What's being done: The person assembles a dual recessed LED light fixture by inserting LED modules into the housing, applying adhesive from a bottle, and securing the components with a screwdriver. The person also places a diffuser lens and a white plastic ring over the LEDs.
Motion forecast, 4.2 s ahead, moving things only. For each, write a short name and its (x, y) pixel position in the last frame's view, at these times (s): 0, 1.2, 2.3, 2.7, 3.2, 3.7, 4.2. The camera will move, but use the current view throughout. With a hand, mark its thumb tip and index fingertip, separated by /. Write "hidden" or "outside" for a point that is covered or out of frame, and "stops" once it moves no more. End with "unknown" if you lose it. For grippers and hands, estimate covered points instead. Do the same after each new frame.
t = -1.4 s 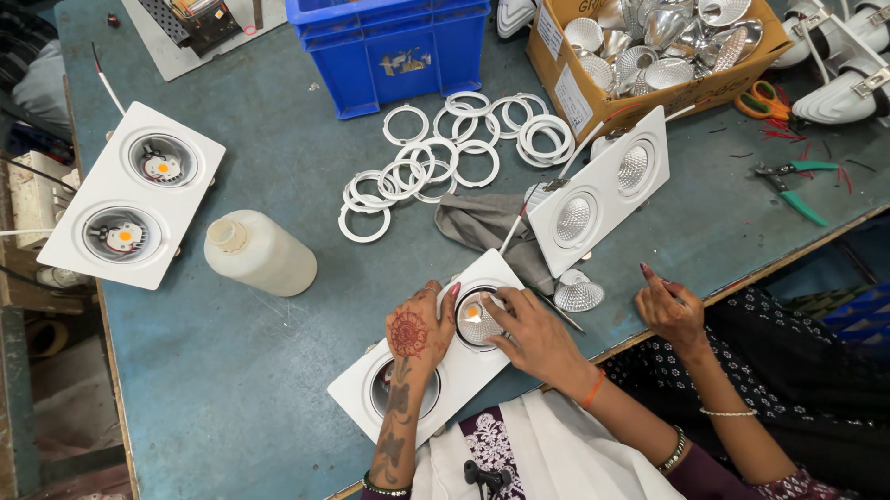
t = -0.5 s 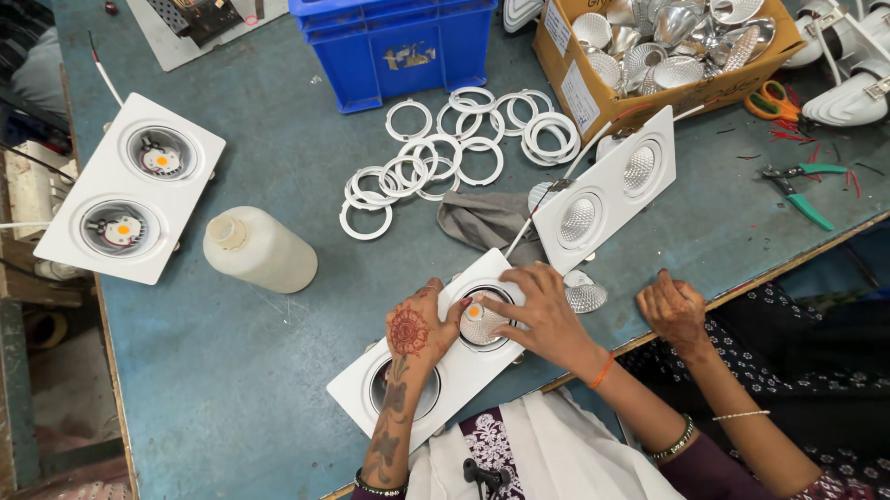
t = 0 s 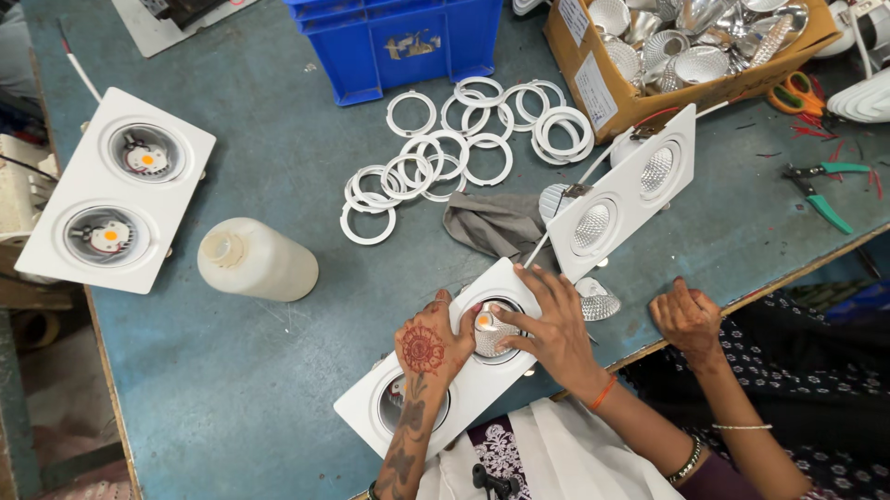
white dual LED light fixture: (452, 361) (445, 362) (448, 355) (483, 334) (515, 307) stops
faceted silver reflector cup: (494, 329) (575, 300) stops
faceted silver reflector cup: (595, 300) (609, 309) (447, 311) (443, 312) (472, 330) stops
left hand: (476, 306)/(450, 307) (450, 295)/(441, 290) (484, 348)/(469, 289) (486, 353)/(467, 292) (494, 372)/(490, 323) (435, 333)/(401, 303) (429, 331)/(399, 303)
right hand: (504, 346)/(498, 312) (616, 321)/(615, 290) (522, 292)/(528, 286) (567, 272)/(564, 269) (601, 258)/(602, 250) (502, 361)/(488, 341) (508, 359)/(490, 347)

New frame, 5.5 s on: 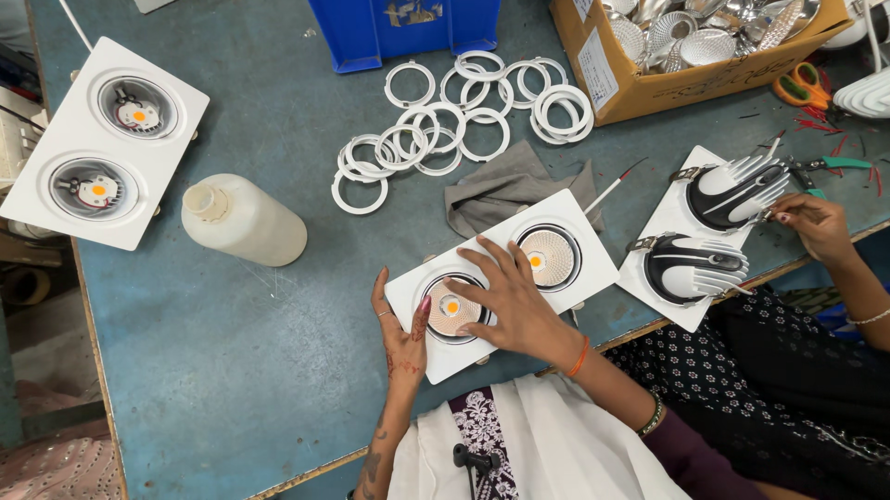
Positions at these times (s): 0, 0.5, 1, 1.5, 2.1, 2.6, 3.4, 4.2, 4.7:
right hand: (462, 336)/(446, 287) (474, 328)/(442, 302) (469, 309)/(445, 294) (472, 337)/(449, 296) (466, 332)/(431, 289) (470, 330)/(430, 293) (467, 337)/(441, 285) stops

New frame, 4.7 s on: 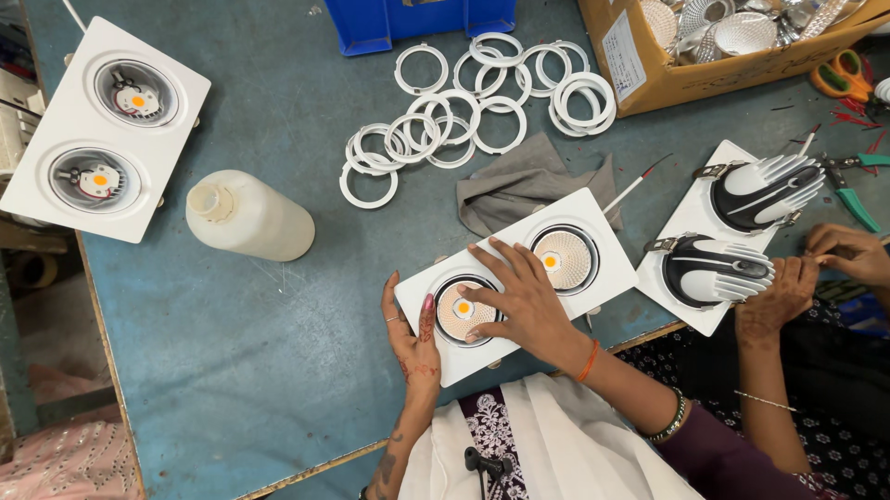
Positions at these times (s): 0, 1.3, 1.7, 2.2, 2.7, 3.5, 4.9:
white dual LED light fixture: (515, 286) (514, 286) (509, 286) (506, 284) (443, 294) (453, 306) (466, 326)
faceted silver reflector cup: (466, 310) (465, 306) (464, 316) (420, 363) stops
left hand: (431, 299)/(396, 274) (433, 299)/(399, 276) (429, 300)/(393, 277) (424, 299)/(388, 273) (356, 303)/(319, 277) (362, 313)/(341, 289) (338, 324)/(334, 303)
right hand: (474, 339)/(462, 295) (477, 330)/(463, 297) (471, 330)/(461, 296) (603, 257)/(616, 229) (540, 278)/(548, 241) (561, 284)/(555, 255) (579, 117)/(584, 98)

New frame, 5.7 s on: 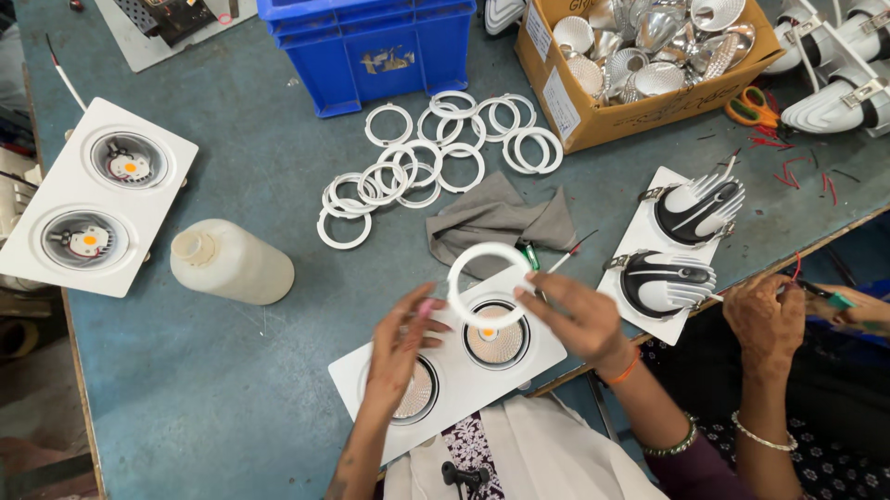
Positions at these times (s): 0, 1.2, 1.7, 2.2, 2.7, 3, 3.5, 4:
white plastic ring: (491, 285) (499, 336) (501, 339) (503, 339) (511, 338) (507, 335) stops
left hand: (421, 304)/(425, 284) (473, 336)/(464, 331) (477, 341)/(468, 333) (479, 342)/(470, 334) (490, 348)/(484, 337) (484, 342)/(479, 333) (481, 337)/(474, 327) (488, 337)/(455, 284)
right hand: (533, 298)/(521, 284) (527, 348)/(523, 310) (530, 354)/(527, 315) (536, 357)/(530, 316) (540, 353)/(533, 314) (542, 353)/(535, 314) (537, 352)/(530, 316) (543, 325)/(551, 291)

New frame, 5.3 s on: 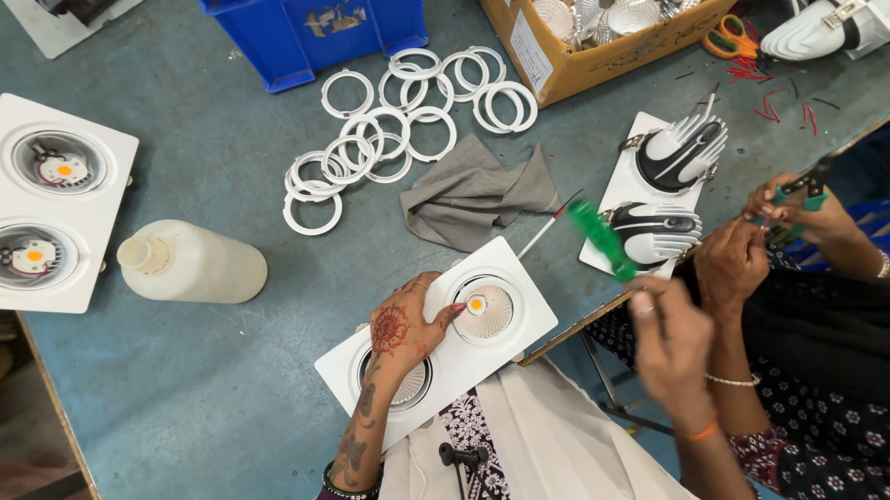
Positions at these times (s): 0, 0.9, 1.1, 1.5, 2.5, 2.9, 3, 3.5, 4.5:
green-handled screwdriver: (624, 267) (531, 316) (519, 317) (531, 311) (551, 321) (541, 325) (542, 335) (524, 329) (563, 302)
left hand: (467, 305)/(445, 281) (468, 305)/(444, 284) (464, 307)/(443, 283) (463, 307)/(441, 284) (461, 301)/(437, 286) (454, 295)/(437, 285) (445, 290)/(437, 284) (437, 284)/(435, 281) (498, 291)/(449, 260)
right hand: (637, 297)/(631, 284) (563, 343)/(546, 315) (553, 344)/(530, 312) (552, 337)/(537, 308) (575, 339)/(558, 308) (570, 345)/(554, 313) (564, 349)/(545, 318) (561, 353)/(531, 319) (583, 328)/(577, 306)

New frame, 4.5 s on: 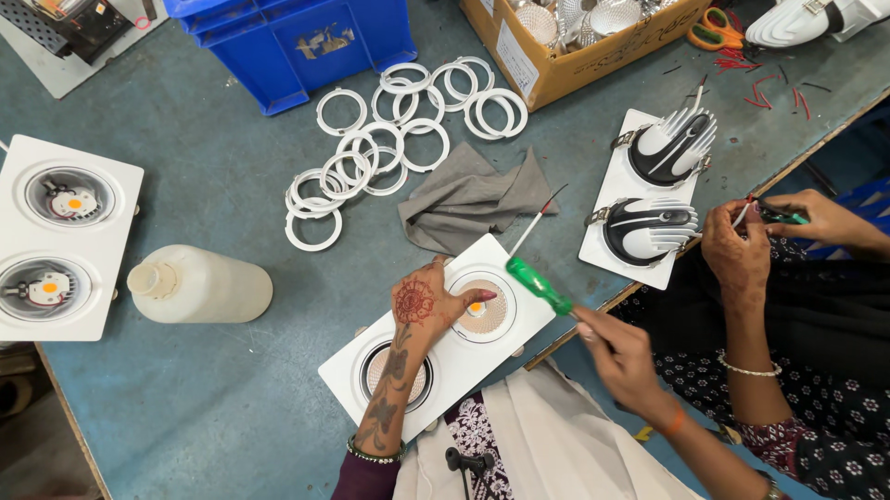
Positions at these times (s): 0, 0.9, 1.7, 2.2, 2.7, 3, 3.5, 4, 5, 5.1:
white dual LED light fixture: (438, 340) (435, 343) (436, 342) (434, 343) (432, 338) (431, 337) (429, 337) (441, 296) (468, 309) (467, 305)
green-handled screwdriver: (562, 304) (552, 336) (508, 327) (546, 295) (553, 333) (574, 291) (545, 253) hidden hidden hidden
left hand: (497, 297)/(448, 270) (478, 275)/(446, 266) (444, 250)/(443, 261) (480, 290)/(448, 264) (483, 285)/(441, 263) (481, 287)/(441, 263) (473, 275)/(438, 258) (472, 229)/(436, 220) (377, 330)/(381, 315) (378, 330)/(381, 316)
right hand: (583, 329)/(576, 307) (591, 363)/(563, 329) (559, 342)/(519, 315) (578, 316)/(559, 289) (587, 351)/(569, 321) (594, 318)/(588, 293) (561, 277)/(557, 258) (544, 256)/(538, 235) (536, 240)/(533, 219) (540, 239)/(538, 214)

